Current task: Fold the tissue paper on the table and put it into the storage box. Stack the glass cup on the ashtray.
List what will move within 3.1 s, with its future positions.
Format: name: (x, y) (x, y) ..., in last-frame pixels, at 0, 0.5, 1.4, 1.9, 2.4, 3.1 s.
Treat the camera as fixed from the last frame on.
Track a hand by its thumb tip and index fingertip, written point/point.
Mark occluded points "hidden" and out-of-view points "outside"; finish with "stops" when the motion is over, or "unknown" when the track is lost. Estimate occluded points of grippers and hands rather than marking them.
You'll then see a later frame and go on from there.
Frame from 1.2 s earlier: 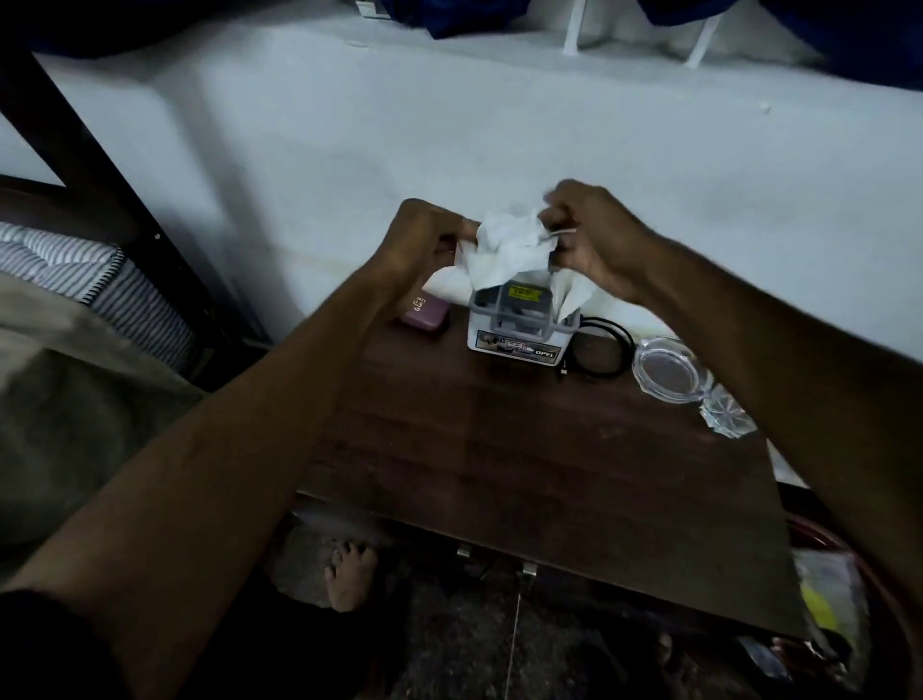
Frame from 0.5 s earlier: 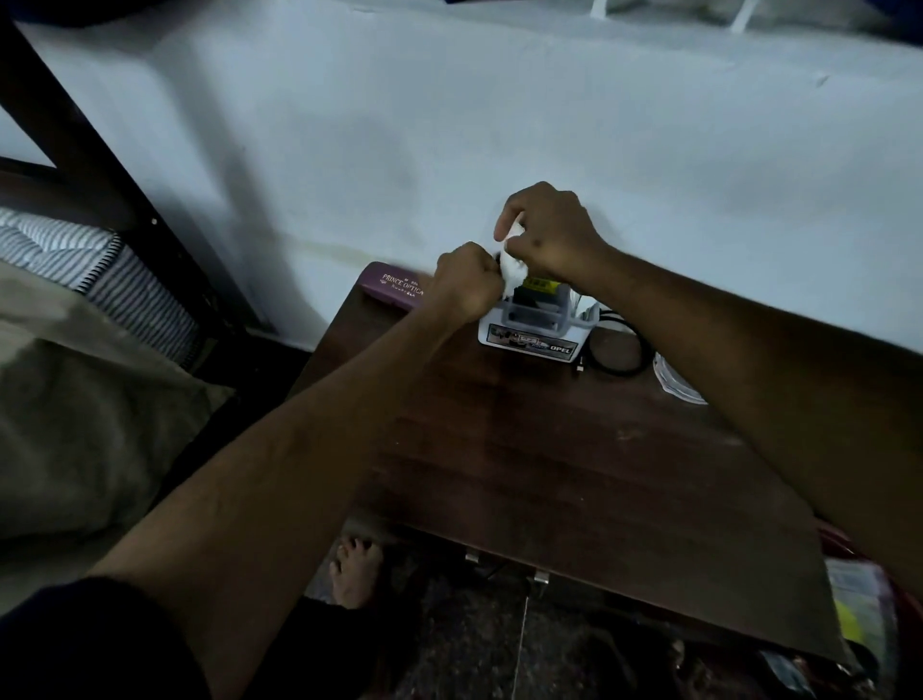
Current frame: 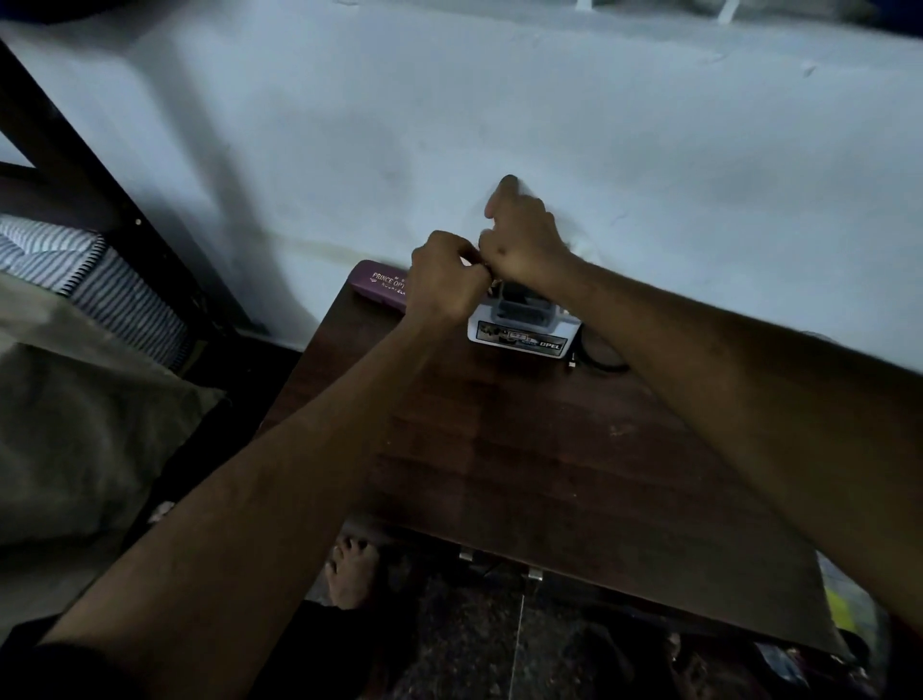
clear glass mug: (756, 394) (756, 394) (756, 394) (764, 382) (804, 334) (705, 322)
left hand: (484, 275)/(487, 279) (485, 261)/(476, 249) (679, 576)/(689, 531) (670, 395)/(680, 340) (662, 377)/(669, 372) (675, 371)/(663, 354)
right hand: (494, 236)/(497, 211) (634, 211)/(612, 178) (807, 383)/(865, 350) (764, 403)/(804, 366) (810, 352)/(854, 322) (703, 332)/(745, 305)

